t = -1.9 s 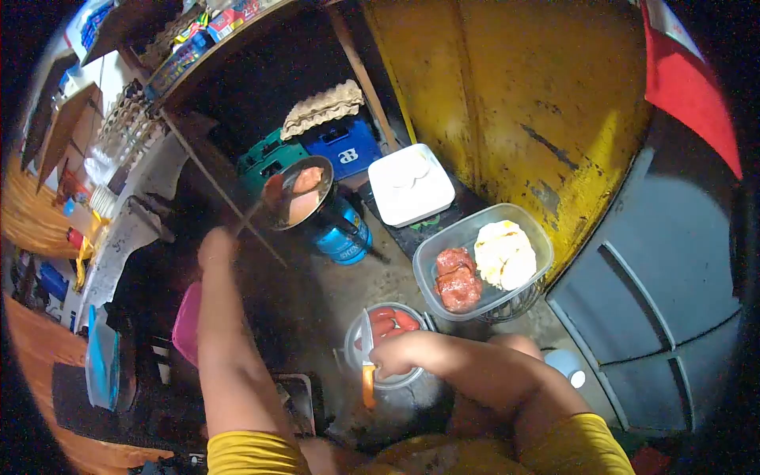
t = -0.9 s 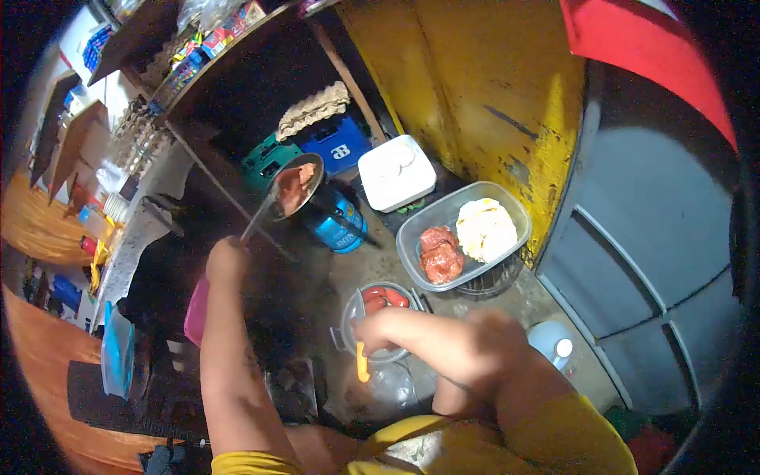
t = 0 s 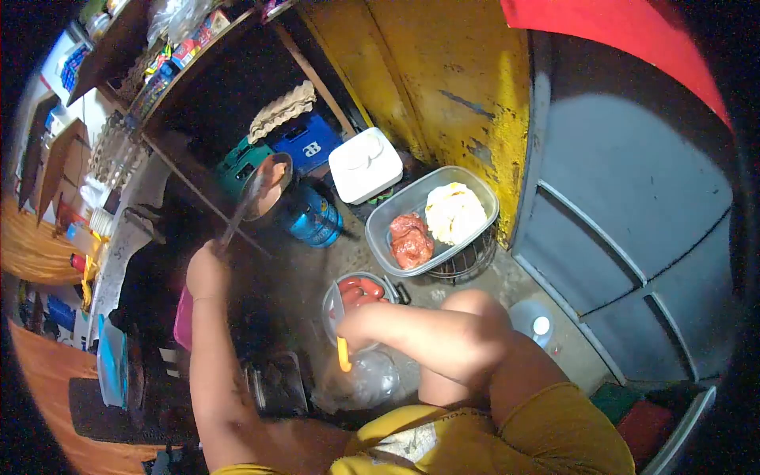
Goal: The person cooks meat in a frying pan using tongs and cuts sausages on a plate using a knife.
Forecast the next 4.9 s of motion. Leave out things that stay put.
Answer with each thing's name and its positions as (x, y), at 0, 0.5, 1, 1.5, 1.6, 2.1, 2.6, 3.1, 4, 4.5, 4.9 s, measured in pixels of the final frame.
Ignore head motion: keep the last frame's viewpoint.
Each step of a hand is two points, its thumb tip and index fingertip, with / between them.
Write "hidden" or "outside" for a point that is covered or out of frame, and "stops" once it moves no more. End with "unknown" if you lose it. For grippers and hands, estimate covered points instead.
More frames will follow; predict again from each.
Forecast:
metal tongs with red handle: (241, 211) (358, 241) (347, 242) (377, 244) (378, 245) (367, 248) (253, 231) (233, 223) (206, 282) (175, 358) (161, 349)
browned fried meat slice: (265, 178) (405, 218) (397, 222) stops
left hand: (222, 250)/(219, 251) (322, 269)/(319, 265) (322, 275)/(314, 271) (354, 283)/(345, 265) (351, 283)/(344, 267) (342, 274)/(337, 272) (247, 270)/(245, 270) (222, 240)/(224, 242) (220, 313)/(216, 312) (172, 379)/(175, 379) (179, 365)/(186, 369)
right hand: (358, 354)/(357, 345) (357, 362)/(354, 359) (356, 358)/(353, 350) (350, 360)/(349, 352) (348, 361)/(348, 352) (352, 358)/(352, 358) (353, 363)/(350, 350) (349, 348)/(345, 339) (345, 341)/(344, 335) (344, 352)/(339, 342) (299, 350)/(300, 344)

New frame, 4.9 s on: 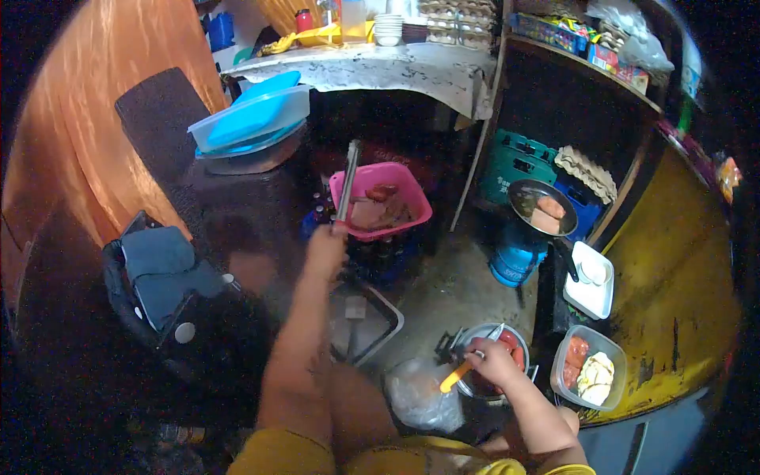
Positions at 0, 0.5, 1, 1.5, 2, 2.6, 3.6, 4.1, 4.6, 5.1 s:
metal tongs with red handle: (347, 188) (337, 197) (335, 187) (317, 182) (318, 207) (306, 215) (325, 216) stops
pink plastic food container: (380, 201) (380, 201) (378, 199) (373, 243) (347, 328) (347, 320) (346, 312) stops
pale pink ham slice: (366, 214) (366, 214) (365, 212) (369, 264) (352, 346) (354, 336) hidden hidden hidden hidden
left hand: (347, 225)/(342, 234) (346, 248)/(333, 244) (337, 242)/(327, 233) (311, 247)/(303, 238) (305, 268)/(299, 255) (299, 268)/(292, 260) (316, 266)/(307, 259) stops
right hand: (468, 357)/(470, 350) (385, 246)/(384, 252) (370, 218)/(371, 215) (408, 275)/(408, 274) (381, 342)/(385, 345) (389, 326)/(393, 316) (320, 322)/(333, 299) (320, 325)/(331, 298) (321, 326)/(333, 302) (321, 318)/(336, 299)

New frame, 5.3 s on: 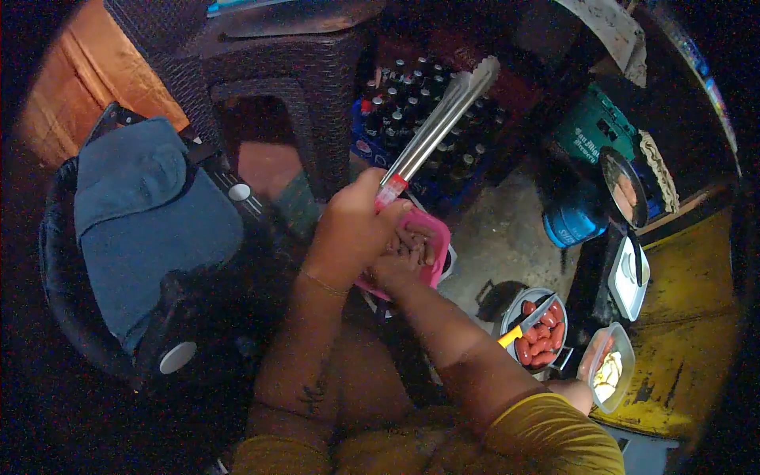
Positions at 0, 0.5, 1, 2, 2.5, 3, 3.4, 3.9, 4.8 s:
metal tongs with red handle: (437, 125) (441, 126) (438, 125) (443, 128) (494, 147) (589, 282) (607, 325) (610, 308) (635, 198)
pale pink ham slice: hidden hidden hidden (394, 253) (481, 256) (623, 327) (638, 299) (642, 308) (645, 203)
left hand: (405, 204)/(388, 189) (407, 205)/(391, 190) (406, 202)/(390, 188) (411, 204)/(395, 190) (449, 211)/(431, 200) (544, 309)/(530, 323) (563, 349)/(555, 367) (571, 333)/(558, 331) (622, 205)/(614, 197)
right hand: (362, 264)/(384, 235) (374, 270)/(384, 236) (370, 267)/(379, 236) (404, 245)/(405, 235) (492, 244)/(492, 237) (641, 314)/(640, 303) (654, 296)/(657, 280) (628, 337)/(633, 329) (599, 389)/(600, 376)

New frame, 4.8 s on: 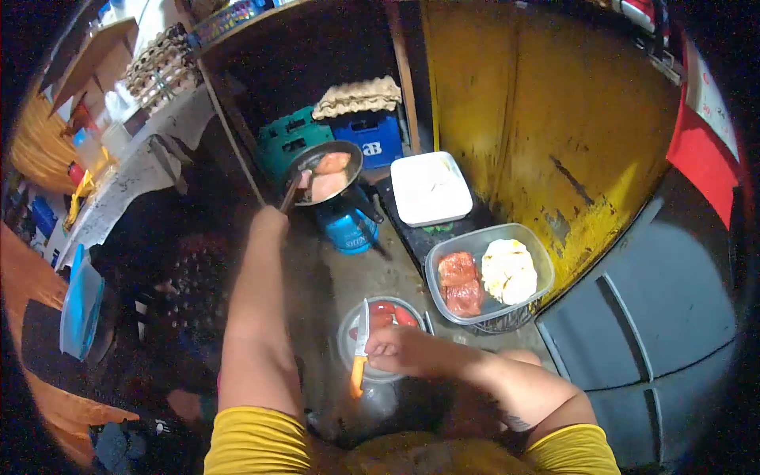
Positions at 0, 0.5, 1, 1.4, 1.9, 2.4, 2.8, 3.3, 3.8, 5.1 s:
metal tongs with red handle: (291, 194) (287, 189) (287, 182) (300, 184) (296, 185) (299, 185) (323, 179) (298, 189) (310, 186) (177, 319)
pale pink ham slice: (304, 179) (302, 178) (296, 176) (315, 176) (315, 174) (314, 172) (318, 171) (317, 177) (318, 171) (272, 208)
left hand: (281, 219)/(278, 221) (272, 209)/(273, 209) (275, 191)/(271, 195) (284, 194)/(280, 196) (280, 196)/(276, 202) (282, 200)/(279, 203) (305, 191)/(304, 196) (273, 204)/(273, 205) (291, 204)/(291, 206) (196, 359)/(201, 362)
right hand: (373, 370)/(371, 355) (373, 378)/(372, 371) (376, 379)/(374, 372) (376, 376)/(372, 365) (378, 371)/(372, 359) (382, 370)/(379, 359) (380, 364)/(375, 350) (382, 366)/(379, 353) (382, 368)/(380, 356) (373, 366)/(370, 358)

